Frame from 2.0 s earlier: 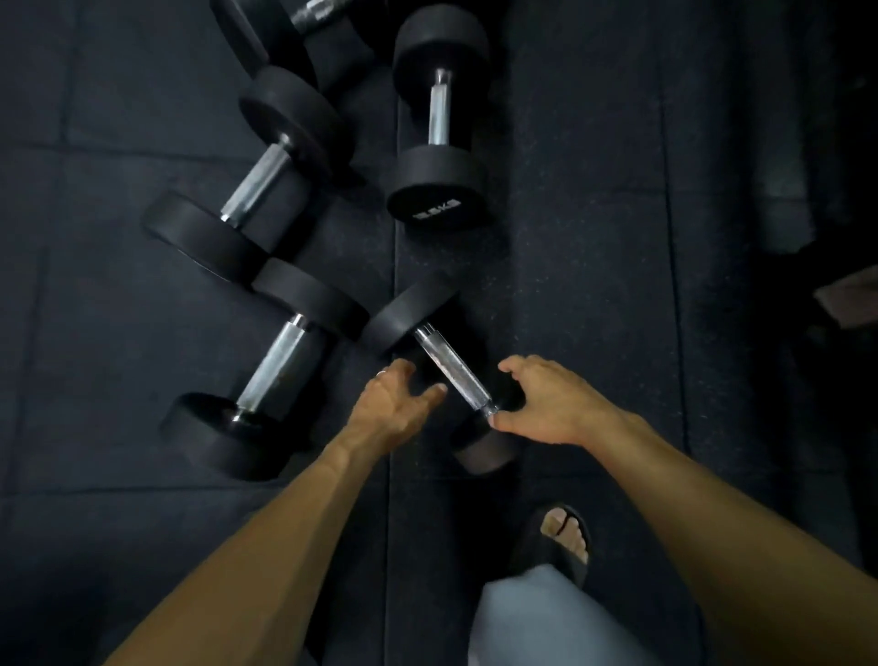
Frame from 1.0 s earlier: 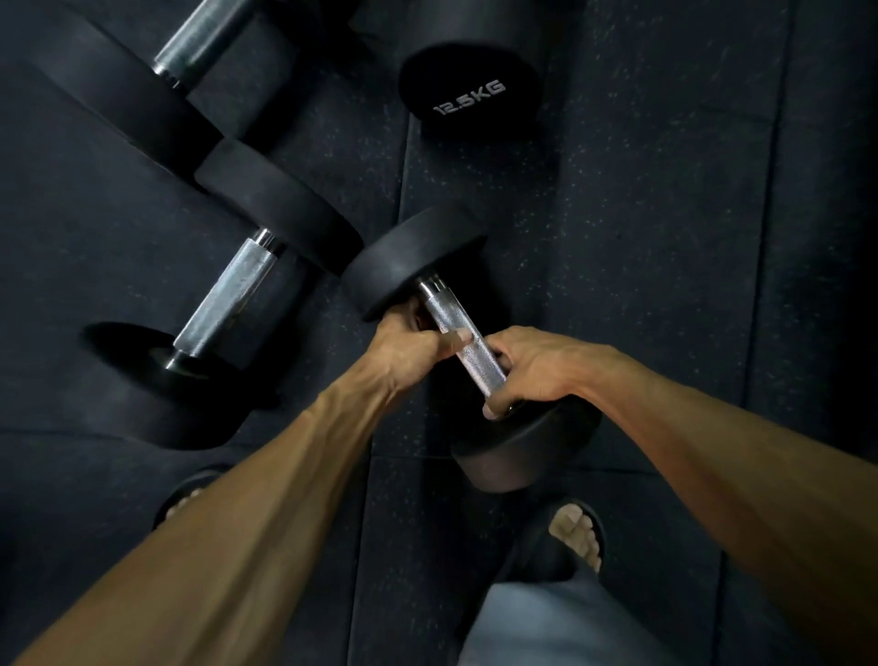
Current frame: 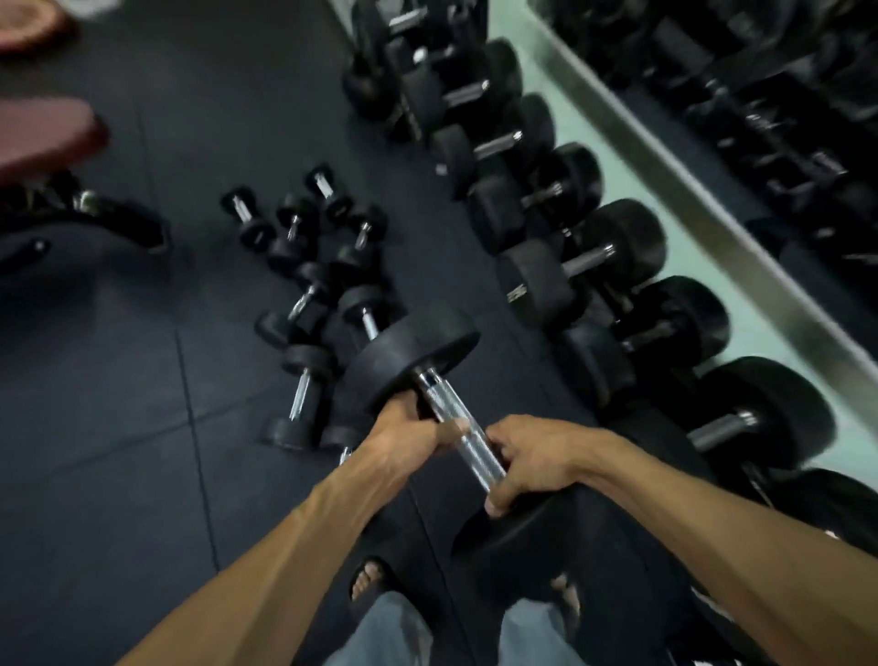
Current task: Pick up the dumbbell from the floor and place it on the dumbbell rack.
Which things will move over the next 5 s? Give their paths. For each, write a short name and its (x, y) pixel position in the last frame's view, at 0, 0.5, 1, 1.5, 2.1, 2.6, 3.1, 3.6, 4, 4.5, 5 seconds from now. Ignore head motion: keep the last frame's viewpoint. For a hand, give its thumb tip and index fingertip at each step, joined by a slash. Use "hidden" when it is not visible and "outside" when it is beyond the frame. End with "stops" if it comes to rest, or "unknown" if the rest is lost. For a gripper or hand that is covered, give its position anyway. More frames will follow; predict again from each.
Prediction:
black 10 kg dumbbell: (461, 430) outside outside outside outside outside outside outside outside outside hidden
left hand: (468, 424)/(454, 401) outside outside outside outside outside outside outside outside outside unknown
right hand: (487, 509)/(492, 473) outside outside outside outside outside outside outside outside unknown

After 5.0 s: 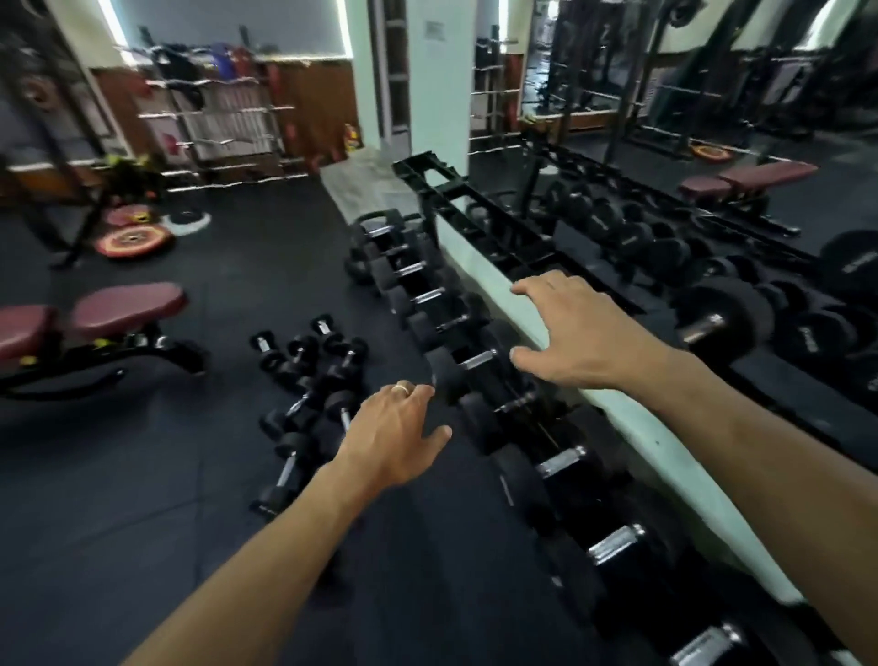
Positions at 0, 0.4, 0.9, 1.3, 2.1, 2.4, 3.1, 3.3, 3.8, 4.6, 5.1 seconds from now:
black 10 kg dumbbell: hidden (299, 550) (299, 550) (299, 550) (303, 541) (305, 539) (297, 532) (288, 515) (317, 458) (636, 386) (758, 391)
left hand: (449, 423)/(429, 389) (230, 461)/(216, 450) (202, 483)/(187, 483) (245, 516)/(235, 515) (300, 559)/(296, 554) (303, 560)/(300, 552) (299, 551)/(290, 546) (290, 536)/(283, 530) (308, 491)/(306, 473) (619, 429)/(616, 402) (745, 426)/(736, 399)
right hand: (504, 348)/(507, 283) (260, 360)/(263, 306) (229, 414)/(221, 391) (262, 481)/(253, 467) (304, 517)/(284, 523) (306, 517)/(311, 502) (303, 504)/(304, 495) (297, 485)/(298, 475) (341, 427)/(347, 414) (693, 362)/(709, 344) (832, 369)/(841, 354)

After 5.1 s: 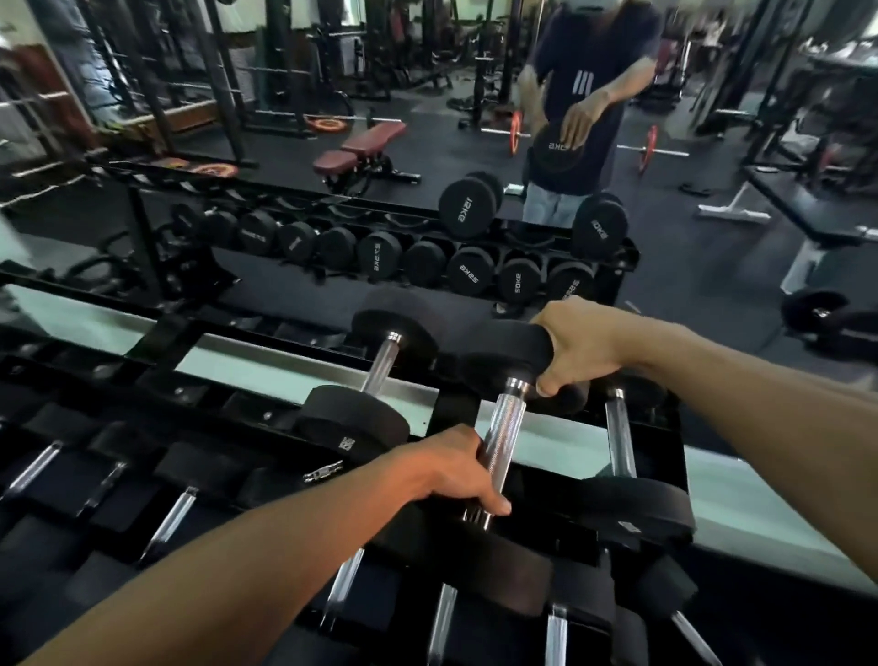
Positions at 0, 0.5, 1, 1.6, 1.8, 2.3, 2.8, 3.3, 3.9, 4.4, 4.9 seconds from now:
black 10 kg dumbbell: (498, 446) (504, 390) (494, 395) (492, 399) (495, 399) (494, 399) (496, 398) (490, 386) stops
left hand: (510, 505)/(482, 449) (516, 431)/(492, 408) (505, 430)/(481, 412) (504, 432)/(484, 418) (507, 432)/(487, 417) (505, 431)/(485, 413) (511, 429)/(490, 415) (436, 374)/(406, 351) outside outside outside
right hand: (543, 394)/(538, 368) (533, 348)/(527, 328) (520, 356)/(515, 342) (517, 362)/(514, 345) (519, 364)/(515, 346) (518, 362)/(514, 347) (515, 362)/(516, 342) (423, 332)/(408, 286) outside outside outside

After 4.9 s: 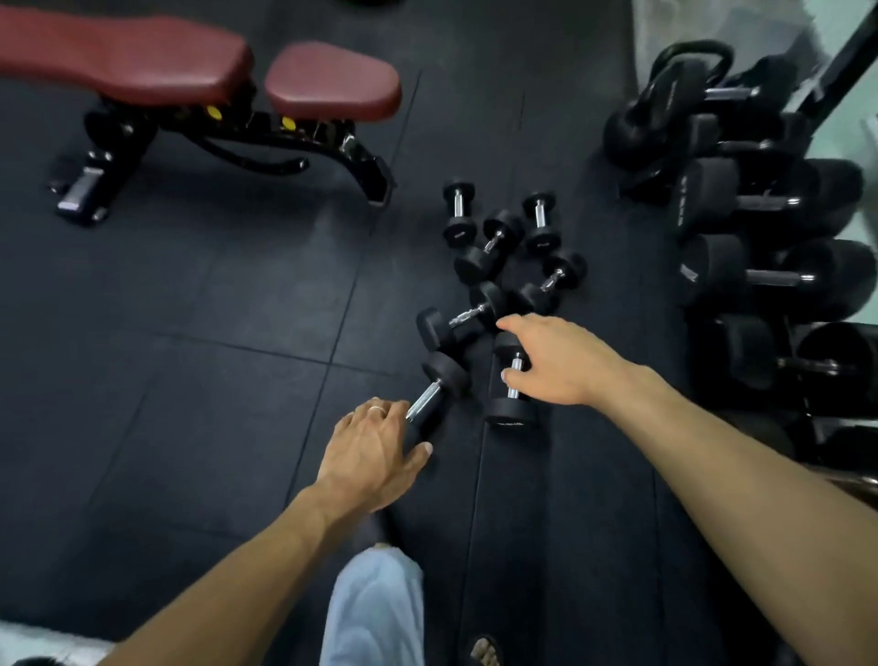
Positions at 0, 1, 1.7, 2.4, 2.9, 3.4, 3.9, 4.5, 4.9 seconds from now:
black 12.5 kg dumbbell: (424, 402) (425, 401) (431, 408) (477, 416) outside outside outside outside outside
left hand: (431, 439)/(409, 408) (437, 408)/(429, 393) (442, 426)/(431, 411) (480, 444)/(476, 426) (850, 519)/(845, 468) outside outside outside outside
right hand: (505, 371)/(496, 318) (440, 385)/(444, 355) (449, 392)/(450, 366) (517, 390)/(525, 342) outside outside unknown

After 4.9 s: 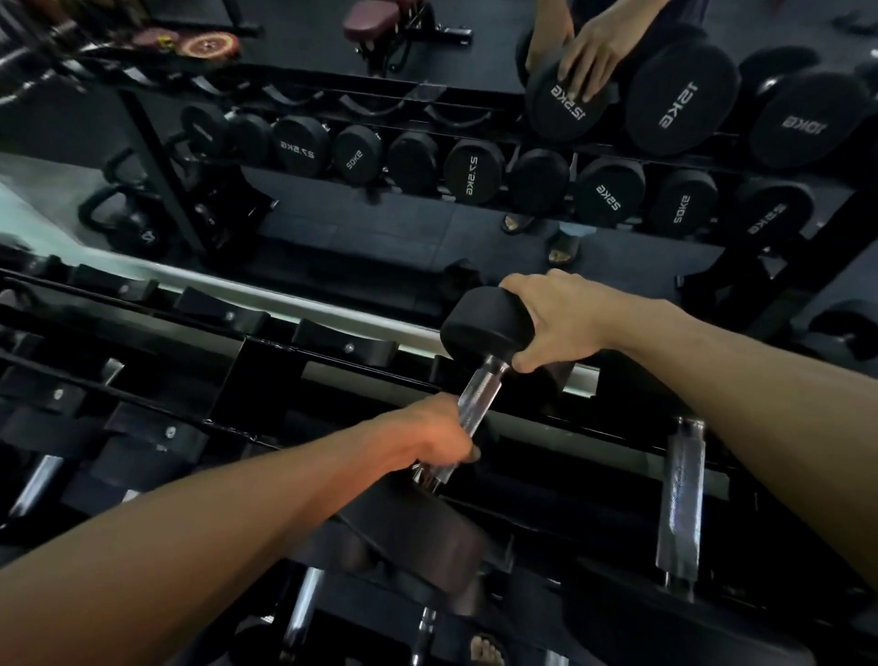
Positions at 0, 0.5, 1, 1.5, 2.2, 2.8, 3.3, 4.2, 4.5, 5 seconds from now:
left hand: (479, 454)/(466, 425) (467, 443)/(453, 427) (471, 437)/(449, 429) (409, 396)/(375, 357) outside outside outside outside outside outside
right hand: (513, 370)/(505, 314) (500, 359)/(492, 312) (492, 362)/(486, 296) (424, 345)/(424, 264) outside outside outside outside outside outside

